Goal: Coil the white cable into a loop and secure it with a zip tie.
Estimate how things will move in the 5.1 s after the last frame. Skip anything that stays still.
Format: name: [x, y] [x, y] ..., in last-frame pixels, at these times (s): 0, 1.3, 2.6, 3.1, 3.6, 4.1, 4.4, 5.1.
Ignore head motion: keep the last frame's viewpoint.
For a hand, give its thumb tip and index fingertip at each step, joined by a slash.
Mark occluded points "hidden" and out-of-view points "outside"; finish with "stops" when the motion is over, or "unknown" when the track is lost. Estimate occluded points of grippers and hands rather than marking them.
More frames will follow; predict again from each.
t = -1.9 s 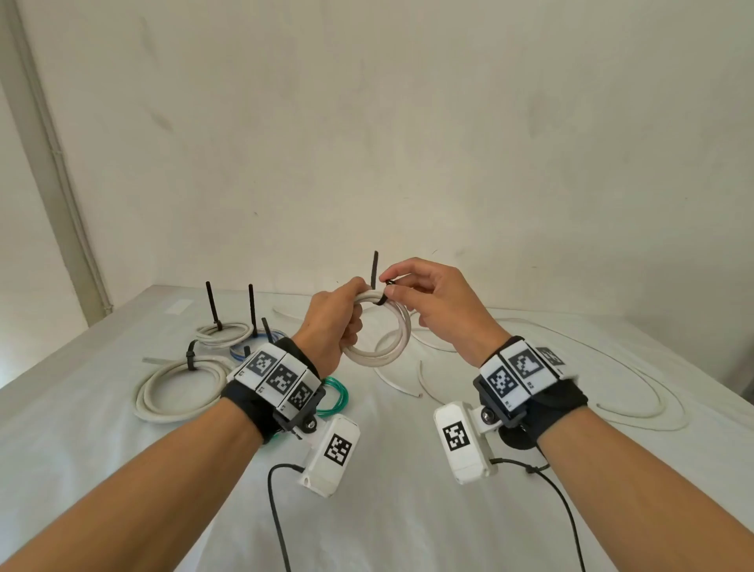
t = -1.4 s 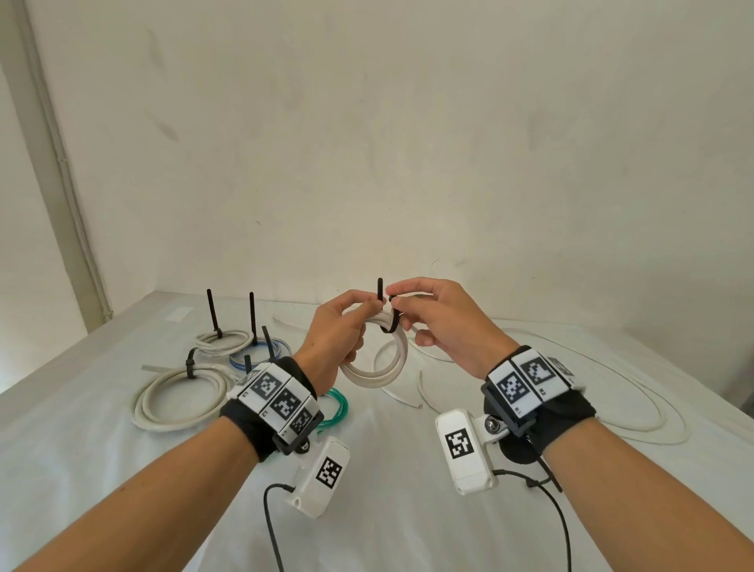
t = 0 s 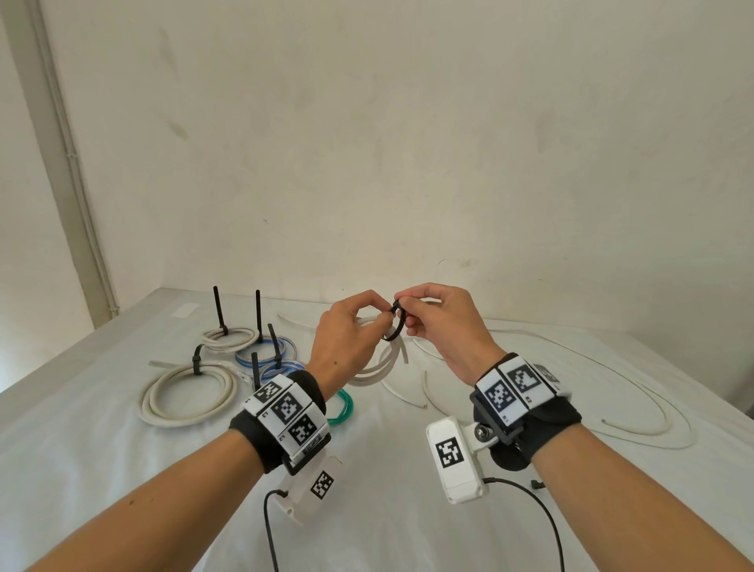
coiled white cable: [375, 354] [386, 357] [382, 358] [383, 357] [376, 340] [362, 328] stops
black zip tie: [395, 320] [393, 328] [397, 307] [404, 300] [410, 294] [409, 304] [401, 292] [376, 283]
left hand: [387, 312]/[390, 316] [397, 310]/[395, 315] [376, 309]/[372, 320] [376, 312]/[374, 322] [357, 296]/[357, 301] [346, 289]/[350, 293] [365, 287]/[355, 297] [356, 290]/[350, 302]
right hand: [405, 302]/[398, 302] [406, 297]/[405, 303] [382, 338]/[386, 312] [382, 334]/[384, 320] [383, 330]/[392, 325] [391, 305]/[396, 311] [384, 300]/[393, 299] [368, 302]/[367, 311]

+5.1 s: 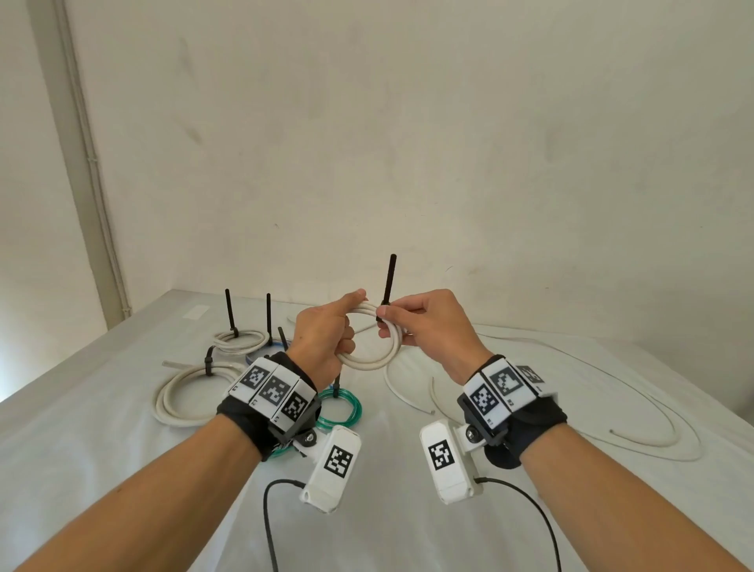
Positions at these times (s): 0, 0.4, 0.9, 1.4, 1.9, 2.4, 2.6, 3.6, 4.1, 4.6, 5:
coiled white cable: [370, 336] [373, 332] [378, 335] [388, 338] [393, 341] [394, 345] [394, 343] [377, 336] [360, 340] [241, 330] [194, 367]
black zip tie: [388, 289] [380, 284] [387, 288] [400, 286] [405, 284] [402, 289] [407, 286] [385, 288] [364, 295] [245, 279] [199, 326]
left hand: [367, 295]/[361, 307] [368, 288]/[367, 298] [369, 292]/[366, 303] [374, 306]/[386, 314] [398, 299]/[405, 302] [393, 308]/[399, 304] [397, 304]/[402, 304] [371, 315]/[373, 308] [336, 333]/[343, 331] [244, 327]/[257, 317] [173, 377]/[184, 371]
right hand: [379, 308]/[378, 317] [376, 304]/[375, 307] [383, 289]/[379, 293] [394, 293]/[388, 294] [402, 290]/[398, 288] [397, 288]/[399, 293] [403, 284]/[403, 290] [391, 316]/[384, 315] [378, 322]/[378, 314] [361, 345]/[354, 353] [345, 353]/[339, 359]

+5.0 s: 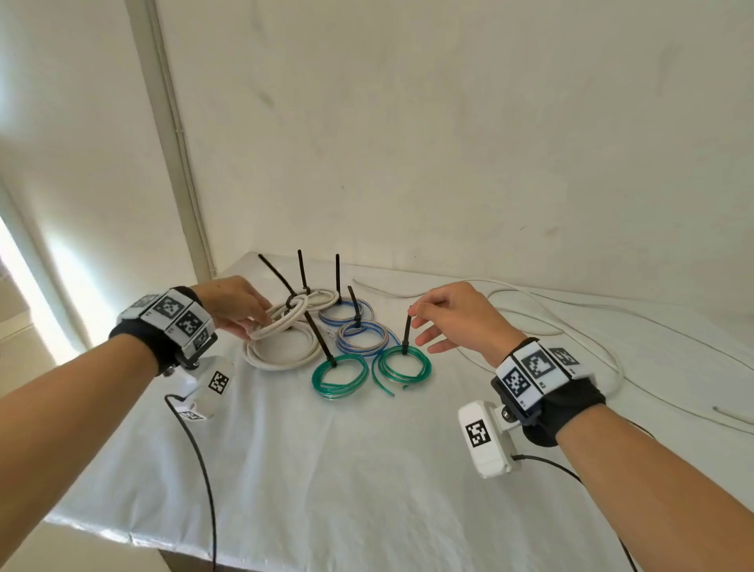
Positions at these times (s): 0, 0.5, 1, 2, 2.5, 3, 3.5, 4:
coiled white cable: [278, 317] [289, 332] [287, 325] stops
black zip tie: [282, 280] [295, 299] [301, 288] stops
long white cable: [542, 316] [542, 316] [542, 316] [504, 254] [490, 235] [478, 231] [471, 258] [463, 284]
left hand: [259, 327]/[268, 322] [263, 324]/[262, 326] [318, 257]/[317, 252] [450, 253]/[460, 259] [439, 223]/[442, 240] [415, 223]/[432, 235] [417, 235]/[444, 244] [432, 231]/[462, 280]
right hand: [417, 309]/[410, 316] [420, 313]/[413, 320] [452, 305]/[444, 314] [471, 335]/[462, 336] [510, 286]/[505, 280] [503, 269]/[476, 268] [515, 247]/[506, 256] [473, 259]/[470, 261]

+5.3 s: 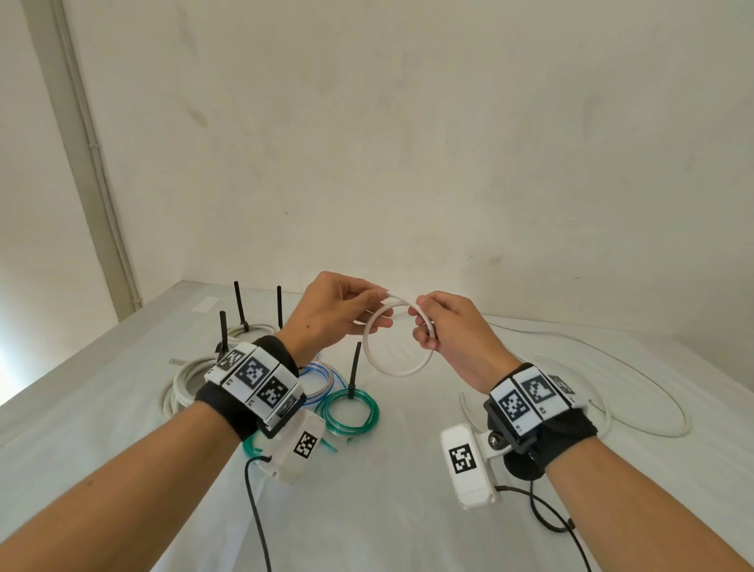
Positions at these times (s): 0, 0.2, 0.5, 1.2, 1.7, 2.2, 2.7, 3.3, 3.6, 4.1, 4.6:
long white cable: [398, 337] [403, 333] [405, 338] [406, 333] [400, 342] [382, 314] [382, 315] [357, 290] [366, 284] [382, 300] [387, 309]
left hand: [381, 294]/[388, 298] [371, 291]/[379, 297] [379, 312]/[394, 328] [396, 321]/[411, 340] [395, 311]/[411, 324] [368, 276]/[368, 293] [384, 263]/[378, 282] [365, 250]/[368, 266] [378, 249]/[374, 264] [389, 280]/[389, 296] [401, 265]/[388, 297]
right hand: [422, 299]/[412, 316] [410, 297]/[411, 311] [411, 300]/[410, 313] [415, 295]/[411, 316] [404, 301]/[405, 323] [413, 303]/[406, 309] [407, 309]/[388, 310] [399, 334]/[380, 338] [407, 317]/[395, 311] [423, 302]/[411, 288] [425, 281]/[416, 269]

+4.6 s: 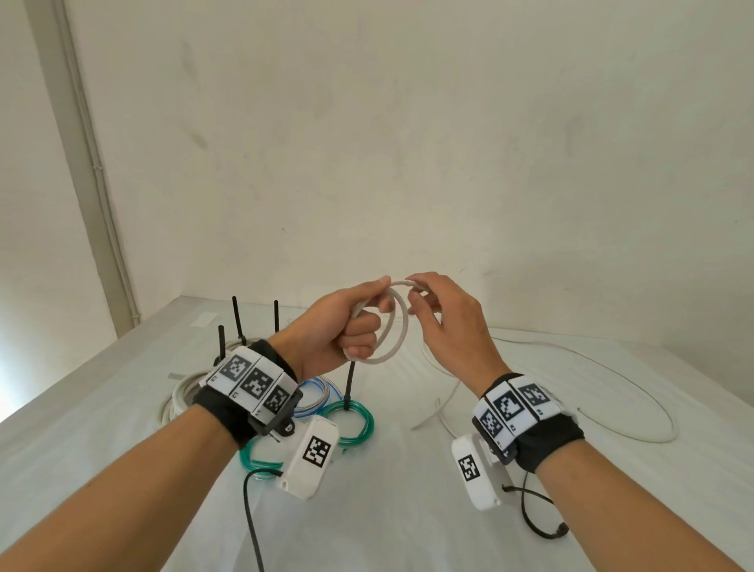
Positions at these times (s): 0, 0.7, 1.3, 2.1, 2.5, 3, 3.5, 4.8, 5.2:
long white cable: [379, 322] [367, 317] [392, 320] [405, 320] [449, 285] [422, 309] [414, 325] [412, 331] [412, 346]
left hand: [392, 280]/[379, 310] [354, 276]/[326, 305] [375, 287]/[385, 303] [391, 269]/[379, 300] [418, 362]/[396, 376] [367, 304]/[372, 292] [385, 315]/[406, 308] [395, 278]/[395, 314] [419, 291]/[401, 314]
right hand: [416, 294]/[407, 283] [390, 295]/[376, 319] [419, 274]/[425, 311] [424, 273]/[423, 306] [491, 253]/[475, 278] [456, 276]/[448, 304] [436, 281]/[436, 313] [432, 294]/[434, 315] [424, 304]/[424, 327]

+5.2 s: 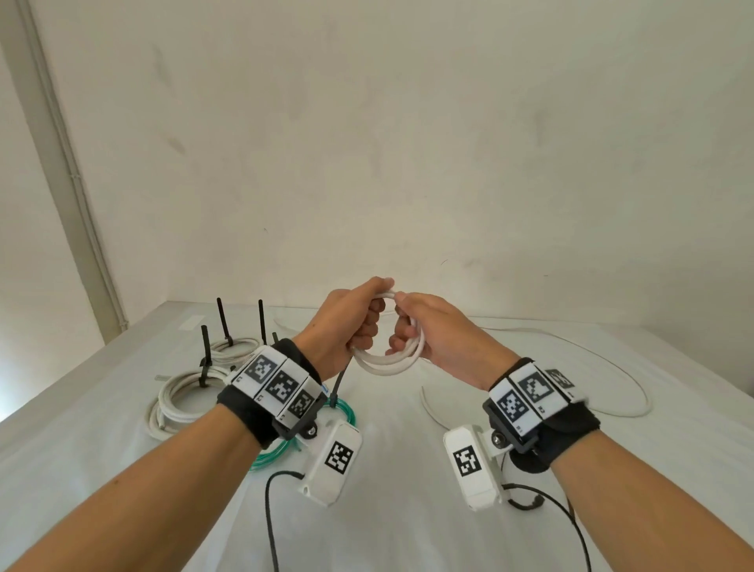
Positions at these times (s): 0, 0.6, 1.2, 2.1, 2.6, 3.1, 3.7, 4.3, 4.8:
long white cable: [388, 335] [387, 361] [404, 383] [394, 383] [375, 351] [371, 332] [369, 327] [369, 334] [364, 333]
black zip tie: [525, 506] [525, 506] [493, 480] [449, 459] [396, 326] [371, 294] [366, 293] [372, 302] [368, 303]
left hand: [393, 282]/[375, 305] [384, 316]/[369, 332] [400, 345]/[398, 365] [386, 345]/[383, 364] [362, 318]/[365, 336] [358, 300]/[356, 314] [362, 290]/[377, 291] [368, 291]/[381, 303] [364, 293]/[381, 286]
right hand: [398, 293]/[398, 316] [436, 351]/[452, 389] [479, 450]/[489, 436] [456, 416]/[456, 415] [407, 310]/[408, 308] [378, 290]/[377, 291] [382, 276]/[378, 280] [377, 292]/[377, 303] [377, 292]/[377, 303]

